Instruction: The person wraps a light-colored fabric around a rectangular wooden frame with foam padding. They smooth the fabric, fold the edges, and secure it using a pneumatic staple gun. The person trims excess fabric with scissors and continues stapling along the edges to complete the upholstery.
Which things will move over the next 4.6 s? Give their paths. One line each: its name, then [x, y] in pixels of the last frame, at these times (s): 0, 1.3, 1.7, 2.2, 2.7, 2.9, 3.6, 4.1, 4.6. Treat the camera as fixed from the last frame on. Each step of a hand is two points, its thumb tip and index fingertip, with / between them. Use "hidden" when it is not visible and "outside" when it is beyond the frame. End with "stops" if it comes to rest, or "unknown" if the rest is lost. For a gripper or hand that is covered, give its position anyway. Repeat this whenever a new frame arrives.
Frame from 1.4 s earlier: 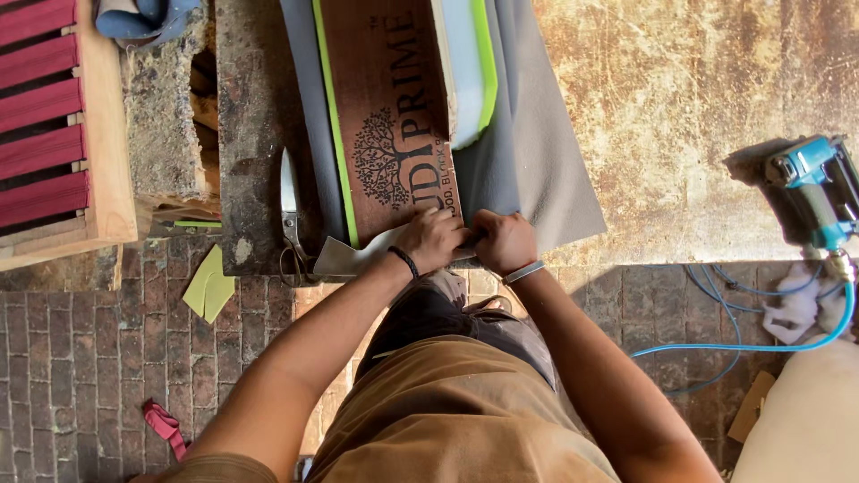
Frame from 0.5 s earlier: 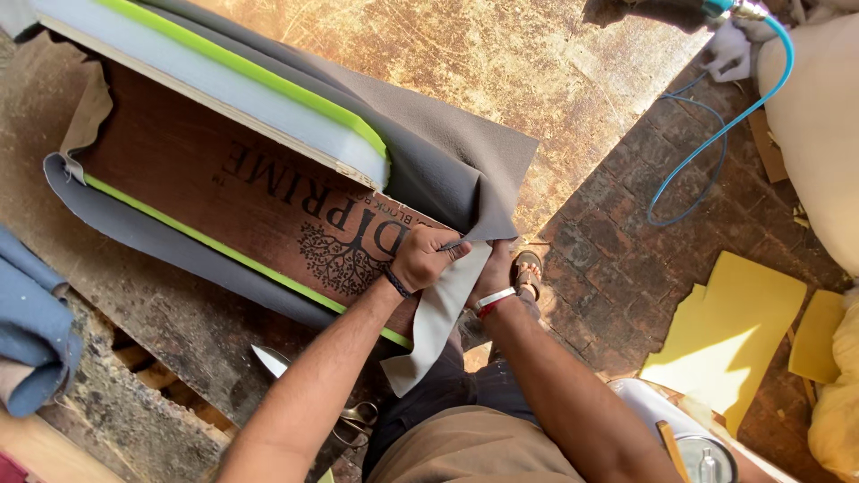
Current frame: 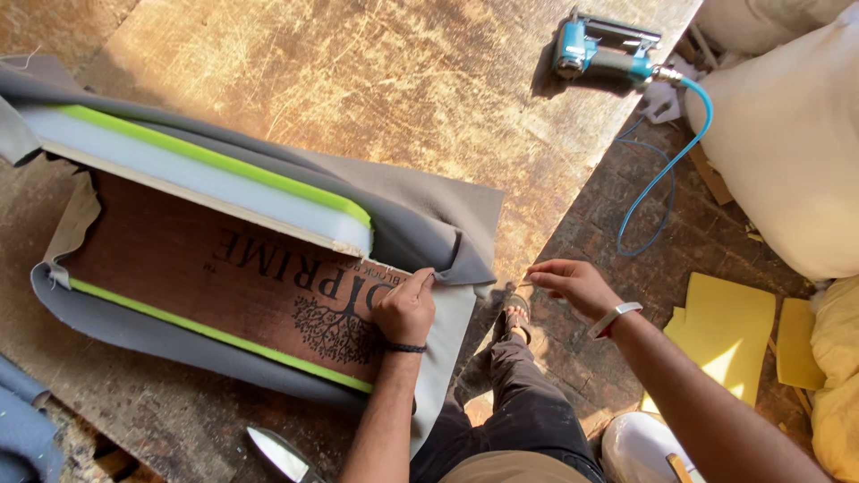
blue pneumatic staple gun: [604, 54] [484, 276] [465, 275] [510, 155] [499, 142] stops
foam-padded wooden frame: [221, 255] [221, 255] [221, 255] [221, 255] [221, 255] [221, 255] [189, 237] [143, 203] [122, 238]
light grey upholstery fabric: [423, 221] [414, 197] [414, 194] [406, 202] [378, 191] [383, 187] [393, 177] [171, 233] [145, 243]
left hand: [429, 275]/[428, 269] [409, 233]/[407, 242] [413, 228]/[411, 236] [380, 271]/[369, 265] [398, 327]/[394, 337] [417, 325]/[414, 332] [334, 313]/[307, 333] [258, 305]/[254, 322] [270, 341]/[236, 360]
right hand: [537, 272]/[529, 269] [498, 299]/[502, 287] [478, 295]/[485, 286] [516, 179]/[524, 152] [366, 293]/[335, 272] [366, 345]/[300, 294] [377, 282]/[344, 212] [379, 305]/[341, 253] [335, 346]/[235, 310]

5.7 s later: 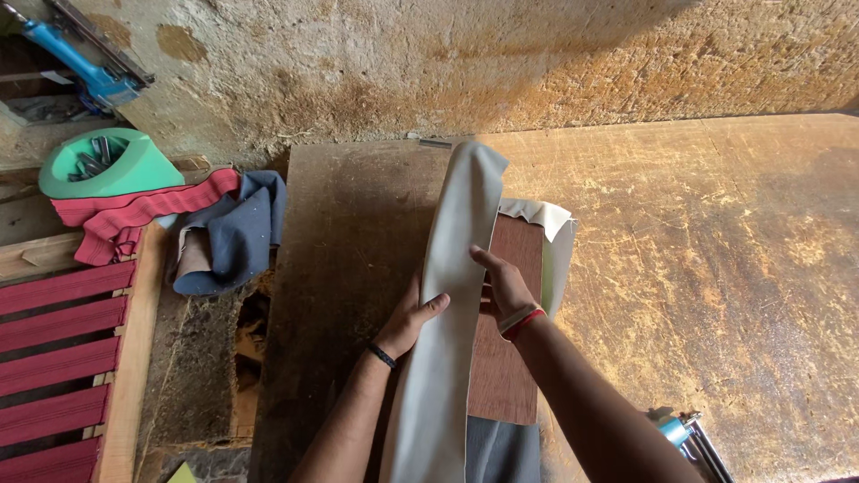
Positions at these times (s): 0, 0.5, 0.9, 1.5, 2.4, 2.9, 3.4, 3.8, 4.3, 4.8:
blue pneumatic staple gun: [687, 443] [687, 443] [687, 443] [687, 443] [687, 443] [687, 443] [666, 465] [650, 414] [567, 272] [563, 279]
foam-padded wooden frame: [483, 322] [480, 282] [510, 305] [514, 314] [490, 339] [485, 353] [487, 364] [487, 360] [489, 355] [490, 353]
light grey upholstery fabric: [446, 309] [432, 299] [458, 336] [460, 330] [438, 336] [446, 338] [430, 358] [433, 357] [426, 363] [422, 353]
left hand: [448, 296]/[437, 255] [468, 238]/[423, 203] [493, 307]/[466, 249] [518, 244]/[508, 208] [515, 218]/[506, 205] [517, 239]/[505, 212] [516, 240]/[508, 212] [515, 238]/[504, 213] [500, 240]/[490, 217] [494, 269]/[499, 212]
right hand: [480, 249]/[466, 260] [476, 265]/[451, 263] [553, 282]/[547, 276] [547, 255]/[511, 235] [535, 235]/[511, 244] [527, 253]/[521, 274] [612, 482]/[695, 456] [625, 429]/[641, 432] [541, 282]/[530, 276] [536, 288]/[528, 290]

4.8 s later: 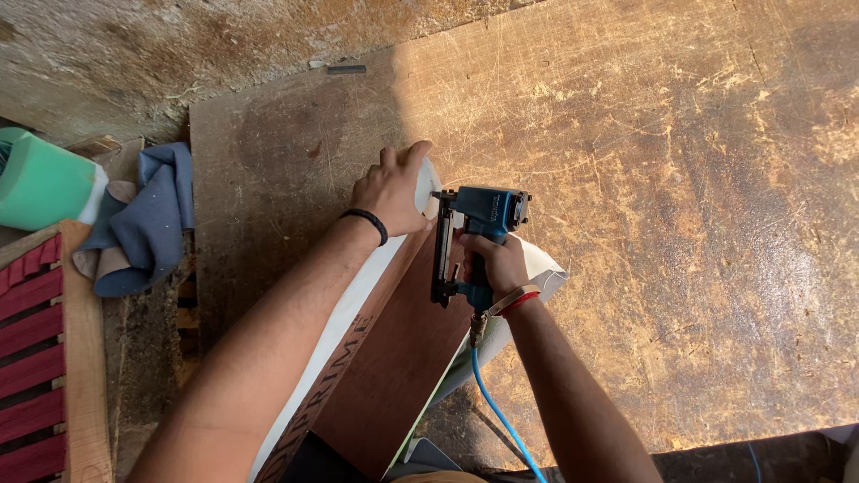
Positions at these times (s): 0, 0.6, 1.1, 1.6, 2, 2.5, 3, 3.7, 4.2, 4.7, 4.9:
blue pneumatic staple gun: [478, 235] [438, 255] [458, 261] [458, 261] [458, 261] [458, 261] [437, 237] [413, 214] [432, 227] [449, 252] [449, 252]
foam-padded wooden frame: [376, 342] [370, 310] [388, 309] [403, 312] [379, 300] [370, 309] [367, 303] [365, 303] [354, 298] [388, 291] [394, 295]
light grey upholstery fabric: [336, 329] [342, 295] [359, 292] [370, 320] [355, 283] [332, 325] [330, 318] [323, 327] [313, 310] [359, 295] [367, 296]
left hand: [419, 220]/[416, 147] [385, 192]/[354, 155] [343, 258]/[383, 275] [472, 155]/[466, 101] [363, 180]/[363, 157] [382, 194]/[366, 124] [379, 194]/[368, 125] [365, 203]/[359, 127] [365, 223]/[327, 160] [332, 255]/[368, 247] [359, 226]/[371, 197]
right hand: [465, 238]/[460, 240] [435, 280]/[424, 243] [427, 161]/[414, 167] [427, 185]/[422, 183] [420, 172]/[400, 179] [395, 175]/[386, 192] [451, 259]/[485, 226] [416, 210]/[420, 217] [426, 257]/[433, 209] [412, 214]/[395, 217] [422, 223]/[408, 226]

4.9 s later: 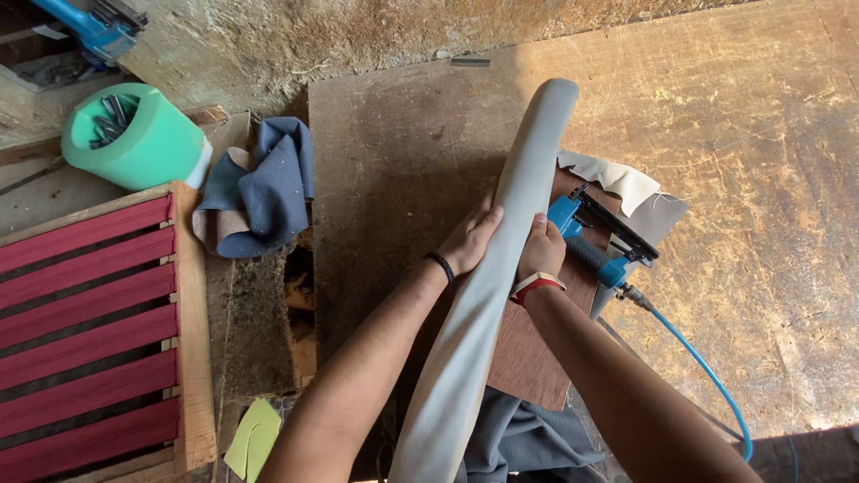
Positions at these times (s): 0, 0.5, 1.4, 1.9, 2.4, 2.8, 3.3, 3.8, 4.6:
blue pneumatic staple gun: [597, 237] [597, 237] [575, 216] [594, 223] [583, 243] [591, 254] [591, 254] [591, 254] [578, 233]
foam-padded wooden frame: [513, 282] [511, 288] [493, 278] [480, 286] [485, 290] [484, 289] [522, 286] [527, 289] [498, 279]
light grey upholstery fabric: [483, 282] [483, 295] [454, 316] [441, 325] [446, 306] [449, 295] [494, 292] [492, 327] [479, 262]
left hand: [499, 208]/[496, 185] [548, 180]/[523, 131] [481, 227]/[490, 156] [472, 226]/[479, 154] [481, 249]/[473, 165] [412, 296]/[434, 289] [469, 308]/[464, 264] [570, 212]/[568, 155] [471, 268]/[486, 204]
right hand: [543, 214]/[522, 218] [543, 210]/[524, 216] [546, 248]/[568, 202] [547, 225]/[539, 224] [538, 243]/[545, 240] [510, 251]/[503, 256] [538, 259]/[514, 263] [538, 262]/[517, 270] [546, 260]/[567, 216]

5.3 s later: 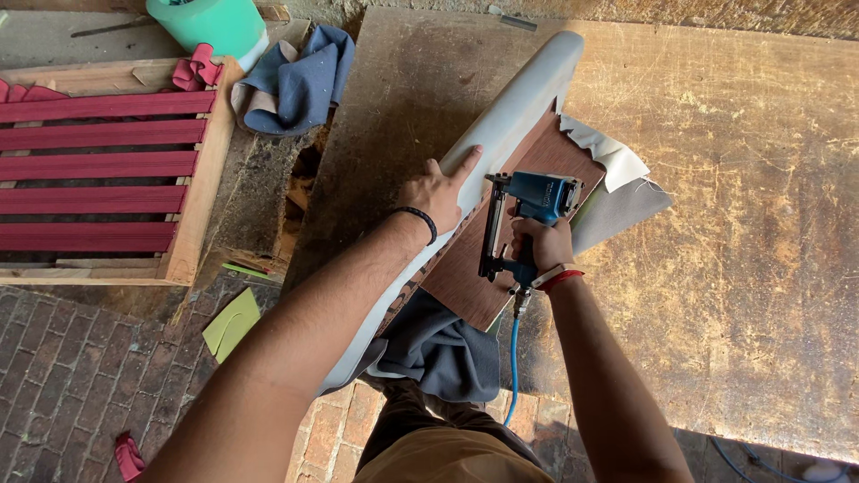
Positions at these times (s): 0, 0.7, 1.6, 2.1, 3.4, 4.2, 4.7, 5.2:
blue pneumatic staple gun: [528, 217] [511, 239] [582, 175] [582, 175] [574, 168] [523, 234] [556, 176] [526, 201]
foam-padded wooden frame: [470, 221] [465, 226] [511, 187] [519, 204] [496, 183] [506, 179] [495, 184] [479, 171]
light grey upholstery fabric: [463, 188] [456, 198] [478, 193] [492, 205] [473, 175] [477, 164] [455, 178] [451, 166]
left hand: [446, 204]/[475, 145] [442, 220]/[470, 147] [447, 262]/[425, 203] [467, 215]/[464, 179] [457, 212]/[466, 142] [446, 222]/[465, 138] [377, 279]/[371, 242] [414, 347]/[349, 296]
right hand: [515, 222]/[509, 212] [498, 244]/[505, 249] [526, 187]/[488, 194] [521, 212]/[501, 213] [549, 189]/[579, 154] [493, 241]/[498, 245] [540, 197]/[547, 170] [395, 328]/[387, 306]

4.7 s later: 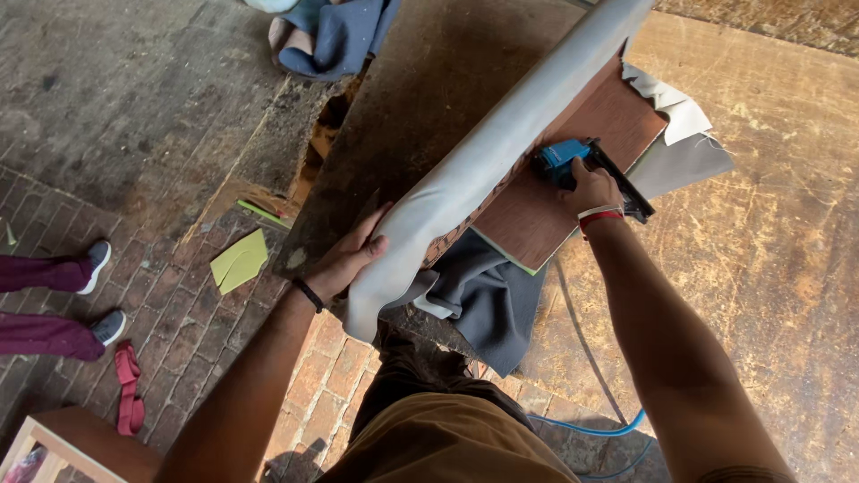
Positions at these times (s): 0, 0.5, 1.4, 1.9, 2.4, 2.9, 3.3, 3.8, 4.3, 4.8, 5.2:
blue pneumatic staple gun: [588, 172] [552, 190] [552, 190] [552, 190] [552, 190] [552, 190] [552, 190] [552, 190] [552, 190] [533, 228] [448, 297]
foam-padded wooden frame: [523, 168] [510, 150] [510, 140] [500, 142] [524, 189] [527, 192] [527, 187] [527, 159] [530, 141] [522, 149] [521, 159]
light grey upholstery fabric: [483, 154] [482, 140] [482, 130] [475, 137] [501, 178] [503, 184] [500, 176] [498, 155] [498, 139] [490, 142] [489, 146]
left hand: [386, 242]/[387, 204] [411, 315]/[356, 253] [411, 312]/[402, 323] [435, 316]/[425, 319] [428, 348]/[437, 349] [435, 231]/[455, 202] [425, 272]/[407, 237] [424, 281]/[389, 236] [416, 272]/[383, 219] [405, 276]/[374, 217] [402, 282]/[374, 217]
right hand: [566, 192]/[579, 165] [395, 293]/[391, 270] [422, 242]/[390, 206] [427, 242]/[428, 196] [482, 241]/[472, 243] [502, 262]/[490, 253] [483, 255]/[470, 242] [462, 243]/[445, 242] [504, 198]/[513, 202] [525, 245]/[536, 227] [446, 312]/[454, 294]

